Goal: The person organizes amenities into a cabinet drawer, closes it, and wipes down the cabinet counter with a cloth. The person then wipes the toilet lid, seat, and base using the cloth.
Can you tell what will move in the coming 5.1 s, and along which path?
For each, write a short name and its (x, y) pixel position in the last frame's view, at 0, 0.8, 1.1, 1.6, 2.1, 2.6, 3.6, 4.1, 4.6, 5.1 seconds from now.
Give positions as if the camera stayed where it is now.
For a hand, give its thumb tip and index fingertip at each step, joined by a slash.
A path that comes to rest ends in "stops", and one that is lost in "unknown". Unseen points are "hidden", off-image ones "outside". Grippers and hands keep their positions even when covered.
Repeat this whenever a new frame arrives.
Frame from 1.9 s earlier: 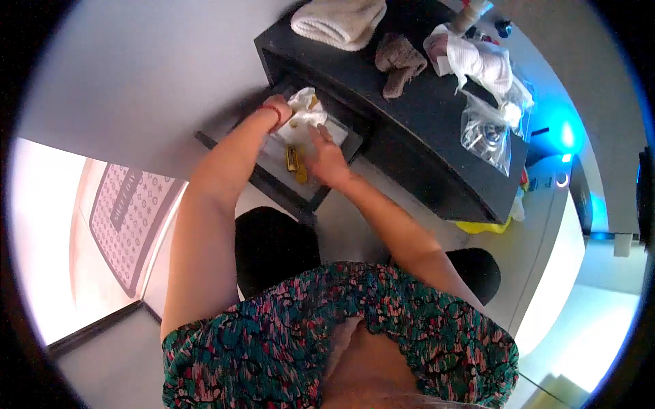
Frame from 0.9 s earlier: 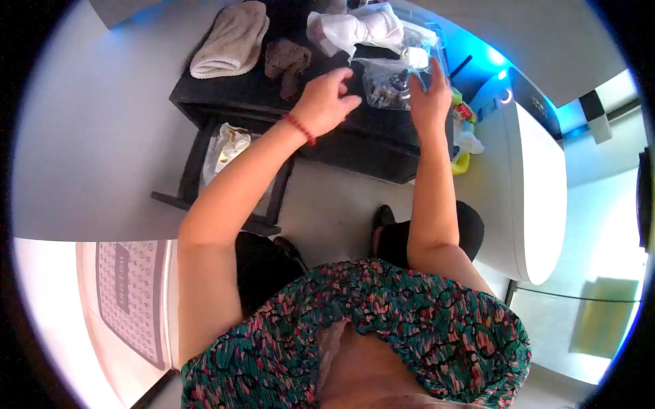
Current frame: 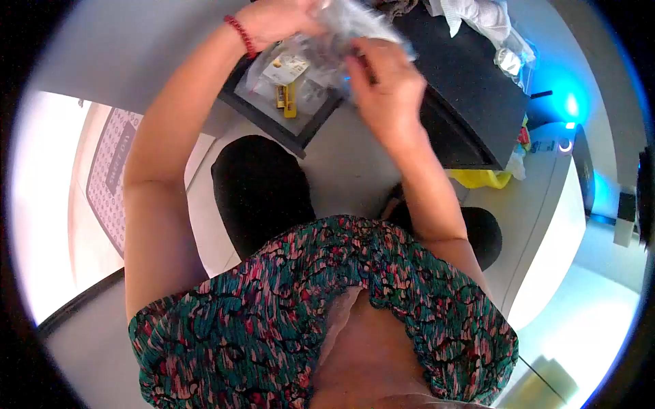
clear bag with round metal drain part: (353, 36) (280, 106) (282, 108) (296, 108) stops
small clear bag with white item: (509, 62) (509, 62) (509, 62) (515, 56) (501, 57) (489, 68) (258, 91) (261, 101) stops
white wrapped bundle: (476, 14) (476, 14) (476, 14) (476, 14) (476, 14) (476, 14) (476, 14) (476, 14) (467, 5) outside
left hand: (347, 25)/(347, 16) (275, 86)/(277, 83) (279, 85)/(279, 83) (425, 65)/(420, 59) (509, 60)/(504, 54) (487, 64)/(485, 61) (247, 79)/(249, 74) (331, 24)/(332, 21) (443, 5)/outside outside
right hand: (370, 50)/(374, 35) (293, 106)/(293, 103) (300, 103)/(304, 96) (505, 54)/(523, 52) (506, 60)/(518, 62) (503, 69)/(502, 65) (275, 90)/(275, 75) (371, 20)/(374, 8) (457, 16)/(454, 13) (498, 22)/(520, 26)

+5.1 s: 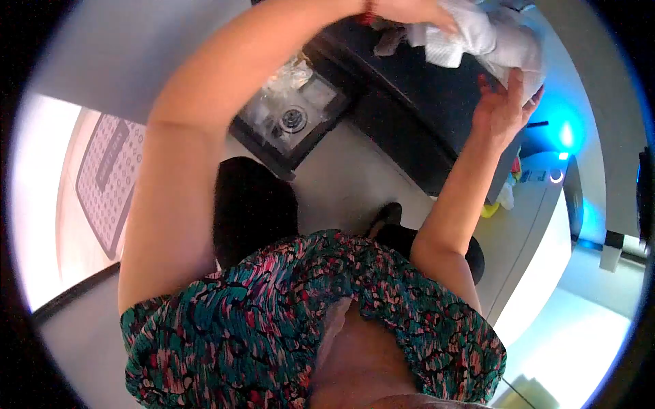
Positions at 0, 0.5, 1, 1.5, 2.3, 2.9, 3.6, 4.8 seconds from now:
white wrapped bundle: (486, 41) (289, 80) (314, 77) (317, 80) (308, 69) (308, 69) hidden hidden
black cabinet drawer: (285, 115) (285, 115) (285, 115) (285, 115) (285, 115) (282, 93) (295, 69) (307, 57)
gray-brown cleaning cloth: (390, 40) (390, 40) (390, 40) (390, 40) (390, 40) (390, 40) (390, 40) (394, 19)
left hand: (451, 27)/(453, 8) (255, 68)/(268, 51) (298, 58)/(307, 44) (305, 79)/(315, 65) (284, 97)/(292, 76) (270, 84)/(273, 62) (299, 93)/(313, 69) (384, 40)/(394, 6)
right hand: (518, 71)/(535, 74) (316, 105)/(328, 92) (329, 93)/(338, 91) (326, 94)/(330, 91) (352, 37)/(365, 12) (274, 130)/(276, 111) (319, 118)/(316, 110) (399, 44)/(394, 22)

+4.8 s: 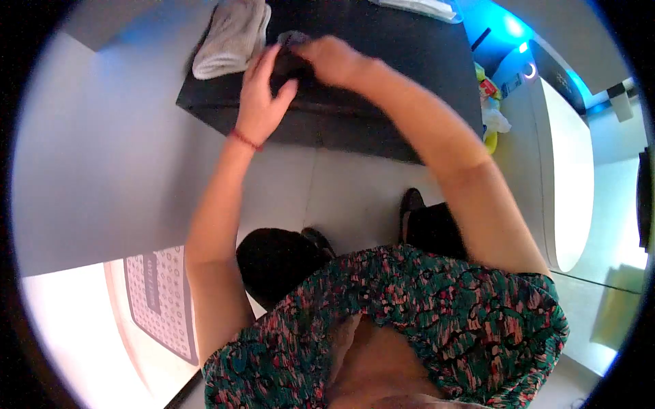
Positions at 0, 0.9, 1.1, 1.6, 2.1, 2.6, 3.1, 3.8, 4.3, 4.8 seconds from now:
gray-brown cleaning cloth: (293, 49) (399, 132) (386, 179) (430, 75) (275, 83) (359, 103) (274, 115) (191, 122) (293, 132) (353, 144)
left hand: (294, 79)/(279, 45) (372, 133)/(405, 121) (353, 167)/(381, 157) (424, 91)/(437, 88) (261, 102)/(272, 86) (349, 129)/(362, 119) (257, 134)/(256, 125) (191, 122)/(188, 115) (288, 141)/(292, 126) (350, 167)/(359, 152)
right hand: (313, 66)/(296, 51) (434, 156)/(413, 139) (426, 178)/(399, 161) (442, 103)/(435, 77) (299, 102)/(280, 88) (389, 148)/(361, 120) (288, 142)/(271, 123) (211, 137)/(194, 118) (324, 153)/(298, 128) (376, 164)/(366, 149)

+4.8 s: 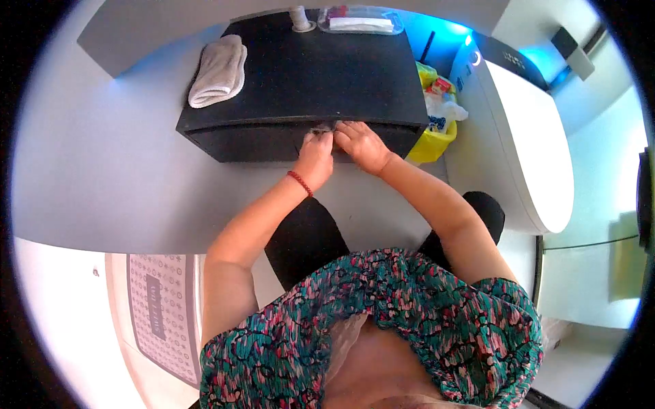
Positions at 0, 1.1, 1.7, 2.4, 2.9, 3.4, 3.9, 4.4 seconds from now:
gray-brown cleaning cloth: (326, 131) (370, 88) (311, 80) (267, 31) (267, 19) (270, 20) (274, 22) (264, 19)
left hand: (326, 148)/(331, 135) (366, 102)/(372, 81) (303, 92)/(308, 75) (274, 37)/(269, 31) (264, 31)/(261, 25) (269, 36)/(268, 30) (265, 36)/(264, 30) (257, 41)/(257, 35)
right hand: (345, 142)/(336, 131) (383, 108)/(378, 86) (325, 94)/(316, 77) (263, 46)/(263, 36) (282, 24)/(279, 17) (282, 46)/(273, 37) (274, 25)/(272, 20) (272, 26)/(270, 21)

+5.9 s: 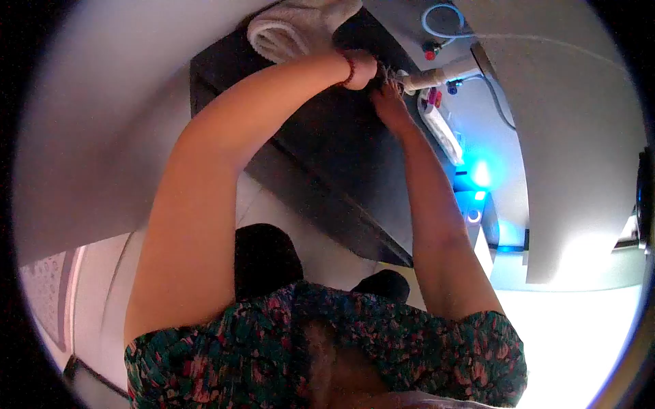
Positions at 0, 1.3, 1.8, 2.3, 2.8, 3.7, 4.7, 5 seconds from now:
gray-brown cleaning cloth: (387, 78) (383, 47) (381, 42) (380, 40) (375, 32) (362, 104) (261, 71) (233, 52)
left hand: (354, 77)/(359, 77) (387, 65)/(388, 62) (401, 65)/(398, 52) (390, 65)/(387, 59) (376, 50)/(383, 39) (363, 155)/(371, 131) (236, 102)/(241, 80) (217, 80)/(222, 56)
right hand: (371, 88)/(371, 72) (390, 63)/(396, 59) (390, 62)/(397, 56) (385, 58)/(392, 48) (383, 54)/(390, 41) (365, 129)/(370, 104) (245, 111)/(269, 77) (227, 94)/(246, 62)

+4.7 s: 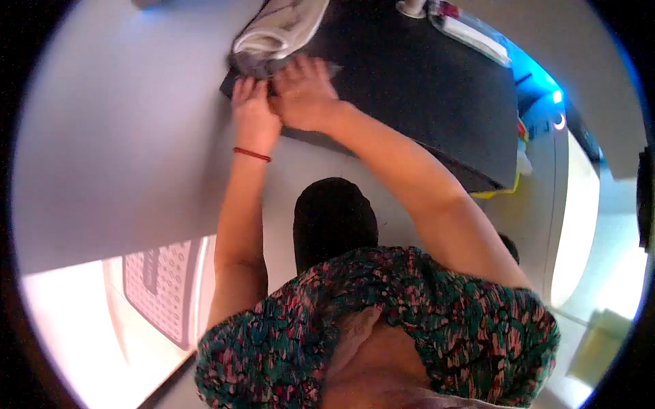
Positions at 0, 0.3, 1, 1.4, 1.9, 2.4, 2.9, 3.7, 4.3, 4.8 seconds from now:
gray-brown cleaning cloth: (271, 67) (247, 66) (483, 78) (485, 61) (518, 149) (511, 162) (548, 171) (590, 203) (583, 245) (581, 169)
left hand: (266, 95)/(262, 80) (249, 88)/(243, 73) (474, 88)/(463, 63) (483, 75)/(478, 54) (501, 181)/(507, 151) (491, 195)/(499, 183) (536, 188)/(540, 181) (584, 212)/(590, 202) (569, 254)/(578, 248) (570, 177)/(576, 163)
right hand: (273, 97)/(280, 67) (257, 92)/(261, 67) (483, 101)/(497, 84) (487, 81)/(492, 64) (508, 189)/(518, 165) (492, 198)/(500, 180) (537, 200)/(537, 198) (582, 212)/(584, 206) (571, 257)/(579, 251) (572, 179)/(579, 170)

